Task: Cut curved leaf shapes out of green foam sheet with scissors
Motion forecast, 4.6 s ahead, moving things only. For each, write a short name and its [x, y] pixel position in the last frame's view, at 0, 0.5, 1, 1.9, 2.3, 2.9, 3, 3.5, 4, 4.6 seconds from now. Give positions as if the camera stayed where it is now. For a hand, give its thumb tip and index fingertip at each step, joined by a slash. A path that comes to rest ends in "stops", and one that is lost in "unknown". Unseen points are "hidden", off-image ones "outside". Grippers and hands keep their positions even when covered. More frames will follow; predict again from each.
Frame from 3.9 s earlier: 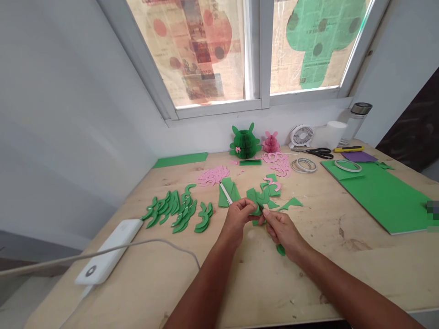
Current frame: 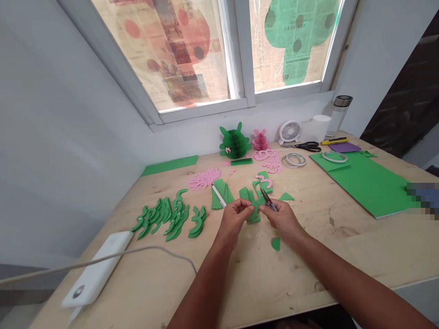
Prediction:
small thread snips: [269, 201] [273, 197] [282, 193] [274, 197] [272, 198] [267, 201] [270, 198] [278, 194] [276, 196] [269, 196]
curved green foam piece: [255, 207] [253, 209] [249, 199] [248, 197] [247, 198] [247, 196] [251, 202] [263, 208] [258, 203] [252, 198]
left hand: [256, 207]/[252, 209] [254, 208]/[249, 210] [239, 195]/[243, 197] [259, 208]/[257, 205] [258, 205]/[254, 206] [251, 204]/[246, 205] [255, 208]/[250, 208] [264, 214]/[259, 212] [261, 208]/[256, 211] [253, 202]/[248, 206]
right hand: [259, 205]/[266, 212] [263, 200]/[267, 204] [270, 195]/[274, 199] [263, 201]/[267, 204] [262, 203]/[265, 206] [258, 206]/[260, 210] [261, 203]/[262, 208] [266, 198]/[270, 201] [264, 200]/[267, 203] [264, 199]/[263, 207]

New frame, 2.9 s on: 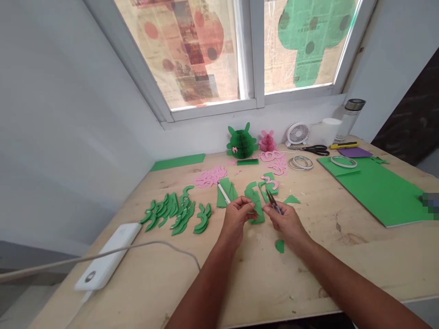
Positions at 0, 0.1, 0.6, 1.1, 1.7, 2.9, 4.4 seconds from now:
small thread snips: [273, 202] [276, 200] [284, 196] [282, 198] [276, 197] [264, 211] [262, 209]
curved green foam piece: [253, 196] [258, 203] [269, 209] [264, 204] [258, 198] [254, 200] [254, 199]
left hand: [258, 204]/[252, 205] [261, 208]/[256, 208] [270, 215]/[265, 213] [267, 209]/[261, 211] [260, 203]/[254, 206] [255, 202]/[250, 205] [255, 202]/[251, 206]
right hand: [264, 207]/[266, 211] [267, 204]/[268, 209] [273, 199]/[276, 203] [270, 201]/[273, 204] [270, 200]/[269, 208] [263, 204]/[262, 220] [262, 205]/[263, 221]

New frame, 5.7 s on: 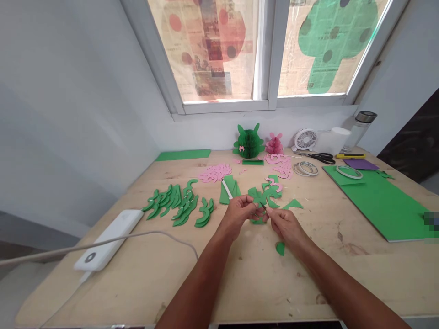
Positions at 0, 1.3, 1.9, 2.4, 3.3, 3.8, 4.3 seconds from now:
small thread snips: [266, 211] [266, 212] [265, 213] [266, 213] [275, 201] [279, 205] [269, 203]
curved green foam piece: [260, 202] [260, 204] [259, 204] [260, 204] [264, 195] [270, 198] [259, 194]
left hand: [262, 205]/[256, 206] [261, 206]/[254, 207] [258, 207]/[253, 208] [259, 207]/[253, 208] [262, 202]/[258, 204] [269, 207]/[264, 209] [259, 197]/[255, 200]
right hand: [267, 207]/[266, 223] [266, 209]/[265, 225] [265, 209]/[265, 225] [265, 210]/[265, 225] [272, 206]/[269, 213] [270, 209]/[276, 217] [272, 204]/[268, 217]

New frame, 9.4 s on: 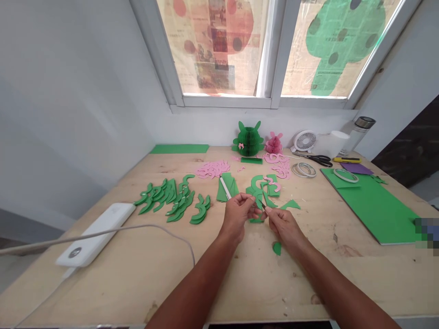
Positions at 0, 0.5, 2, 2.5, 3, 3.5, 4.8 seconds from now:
right hand: [266, 207]/[263, 221] [266, 207]/[263, 221] [266, 208]/[264, 222] [266, 207]/[264, 221] [267, 206]/[264, 222] [268, 206]/[268, 223] [267, 207]/[272, 223]

